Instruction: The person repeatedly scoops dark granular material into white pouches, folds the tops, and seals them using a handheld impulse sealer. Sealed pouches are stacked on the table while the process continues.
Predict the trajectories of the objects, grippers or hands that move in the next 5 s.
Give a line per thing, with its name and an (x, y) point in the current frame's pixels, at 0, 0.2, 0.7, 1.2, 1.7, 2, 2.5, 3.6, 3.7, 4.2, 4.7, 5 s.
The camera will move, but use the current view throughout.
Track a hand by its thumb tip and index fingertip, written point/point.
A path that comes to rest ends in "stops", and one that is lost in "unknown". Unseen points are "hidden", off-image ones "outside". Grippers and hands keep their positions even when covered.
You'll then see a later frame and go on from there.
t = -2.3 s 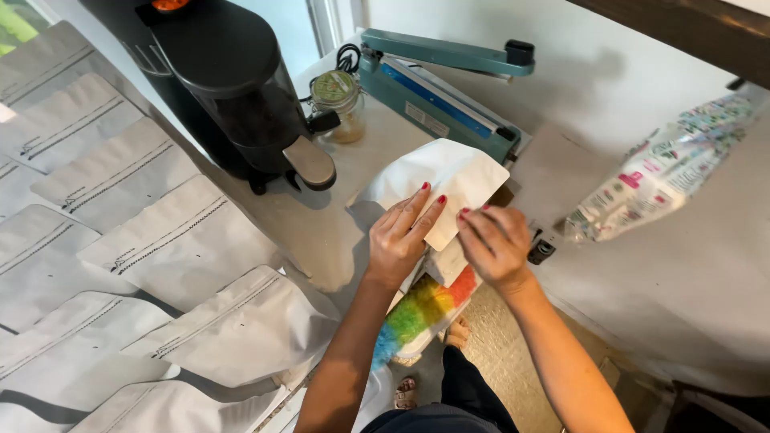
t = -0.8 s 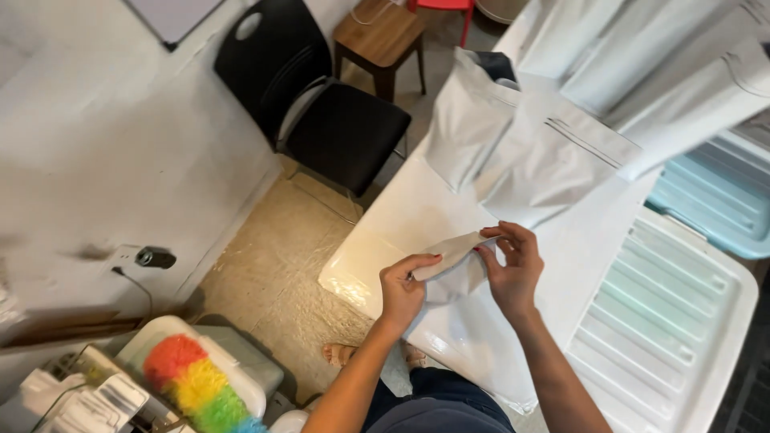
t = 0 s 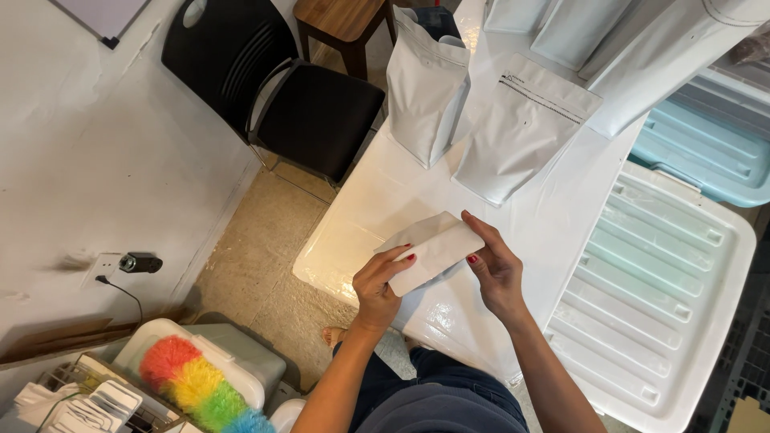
white stand-up pouch: (430, 251) (426, 254) (467, 210) (482, 181) (488, 190) stops
white stand-up pouch: (668, 63) (668, 63) (668, 63) (668, 63) (672, 46) (650, 91) (548, 283) (433, 306) (435, 307) (422, 300) (430, 300) (443, 275)
left hand: (404, 258)/(416, 258) (405, 262)/(415, 263) (452, 182)/(452, 173) (443, 182)/(432, 159) (463, 259)/(465, 263) (489, 279)/(492, 280) (523, 333)/(508, 264) (401, 332)/(396, 336) (405, 336)/(399, 332) (397, 315)/(388, 273) (416, 314)/(415, 304) (413, 292)/(409, 296)
right hand: (469, 253)/(471, 218) (459, 264)/(463, 222) (502, 198)/(503, 193) (480, 120)/(493, 100) (711, 16)/outside (682, 121)/(680, 130) (557, 302)/(553, 315) (477, 309)/(475, 313) (481, 311)/(481, 309) (468, 303)/(466, 281) (444, 343)/(459, 328) (481, 313)/(479, 305)

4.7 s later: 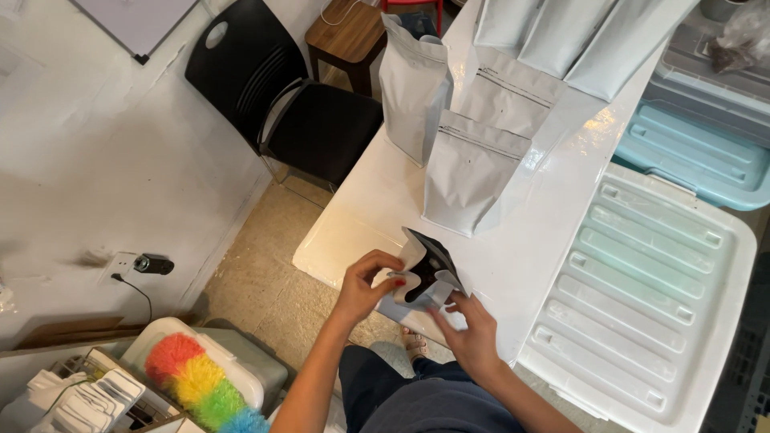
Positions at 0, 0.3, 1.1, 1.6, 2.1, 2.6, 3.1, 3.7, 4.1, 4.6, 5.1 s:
white stand-up pouch: (421, 280) (434, 256) (441, 282) (424, 251) (403, 271) (388, 278) (183, 330) outside outside outside outside
left hand: (403, 281)/(402, 271) (400, 262)/(396, 265) (430, 276)/(426, 272) (421, 277)/(372, 227) (382, 267)/(384, 266) (371, 266)/(371, 260) (167, 339)/(157, 337) outside outside outside outside
right hand: (430, 312)/(444, 297) (465, 282)/(463, 274) (451, 281)/(449, 259) (453, 254)/(451, 269) (416, 260)/(428, 199) (398, 259)/(408, 264) (157, 313)/(161, 325) outside outside outside outside

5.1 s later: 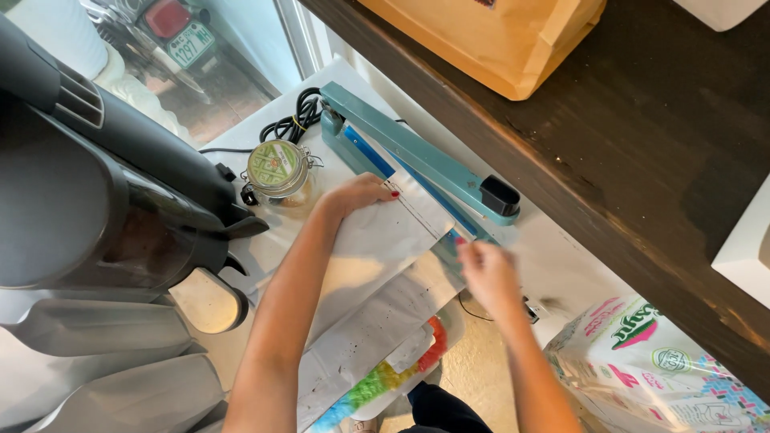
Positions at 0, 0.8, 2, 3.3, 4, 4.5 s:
white stand-up pouch: (373, 241) (375, 244) (375, 244) (345, 285) (403, 310) (365, 272)
teal impulse sealer: (415, 174) (411, 175) (405, 183) (418, 193) stops
left hand: (397, 201)/(395, 201) (401, 195)/(398, 195) (403, 198)/(401, 195) (380, 350)/(361, 312) (382, 278)/(368, 297) (391, 208)/(384, 214)
right hand: (459, 249)/(458, 266) (453, 186)/(447, 163) (442, 226)/(455, 188) (350, 353)/(361, 285) (443, 288)/(458, 329) (419, 240)/(405, 244)

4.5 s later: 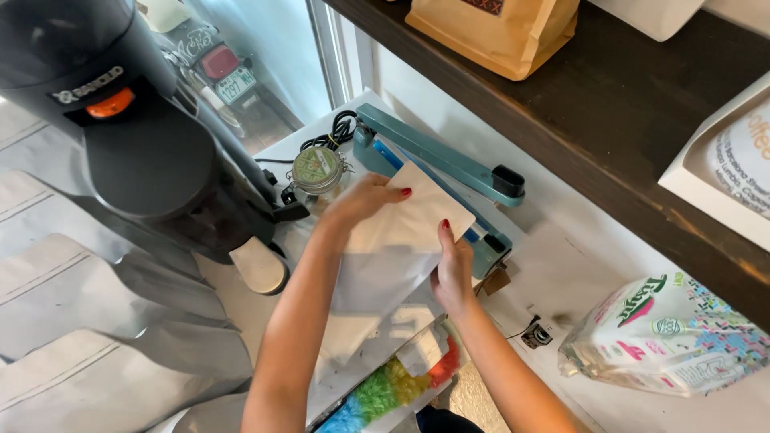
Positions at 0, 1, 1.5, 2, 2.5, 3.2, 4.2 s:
white stand-up pouch: (387, 247) (396, 251) (399, 249) (398, 248) (401, 257) (394, 257) (379, 285)
teal impulse sealer: (436, 183) (436, 183) (433, 172) (425, 179) (420, 187) (423, 185) (428, 196)
left hand: (411, 193)/(404, 201) (416, 195)/(413, 202) (416, 192)/(413, 199) (421, 189)/(414, 195) (420, 203)/(418, 206) (425, 200)/(418, 202) (361, 300)/(378, 237)
right hand: (436, 215)/(423, 222) (532, 213)/(527, 230) (477, 163)/(473, 148) (454, 200)/(472, 181) (452, 223)/(470, 196) (452, 216)/(465, 190) (389, 288)/(404, 288)

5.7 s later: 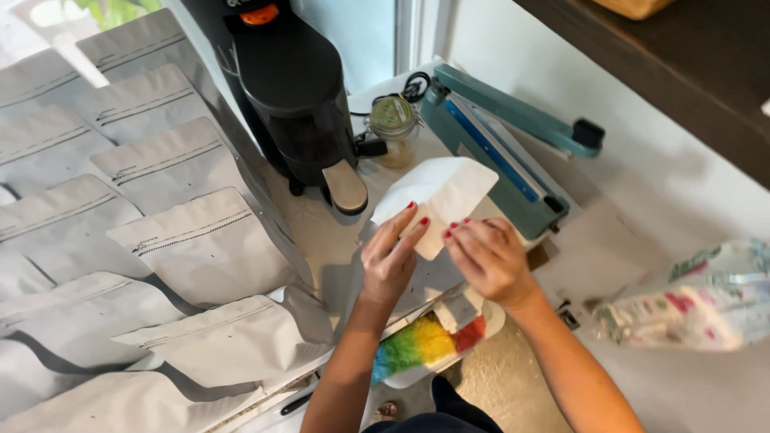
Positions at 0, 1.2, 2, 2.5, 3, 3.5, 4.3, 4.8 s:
white stand-up pouch: (436, 202) outside outside outside stops
left hand: (408, 231)/(430, 223) outside outside outside outside outside outside outside
right hand: (447, 236)/(447, 239) outside outside unknown

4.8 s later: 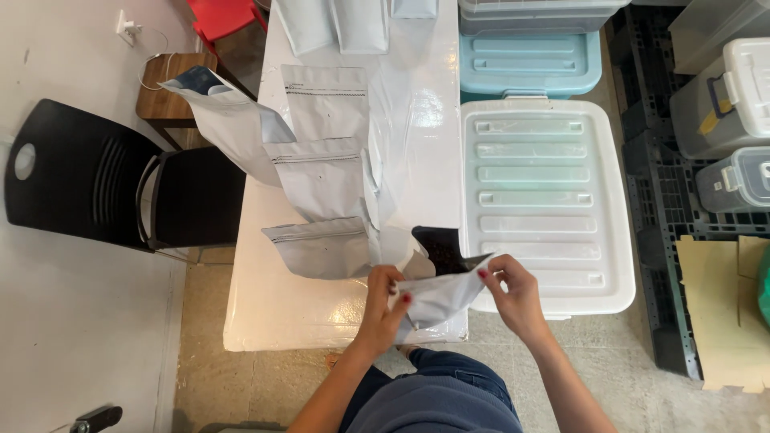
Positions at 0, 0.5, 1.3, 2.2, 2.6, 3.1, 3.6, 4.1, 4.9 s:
white stand-up pouch: (438, 277) (440, 292) (431, 280) (423, 289) (429, 293) (429, 291) (443, 294) (437, 291) (445, 296)
left hand: (404, 288)/(400, 286) (410, 280)/(420, 255) (392, 288)/(401, 286) (420, 300)/(369, 279) (414, 295)/(419, 289) (424, 316)/(416, 298) (410, 328)/(416, 316) (421, 325)/(421, 331) (445, 313)/(408, 280)
right hand: (480, 273)/(483, 272) (481, 282)/(459, 278) (458, 304)/(463, 324) (447, 300)/(424, 260) (434, 288)/(432, 289) (451, 293)/(433, 294) (453, 281)/(445, 282) (443, 271)/(442, 275) (468, 306)/(459, 296)

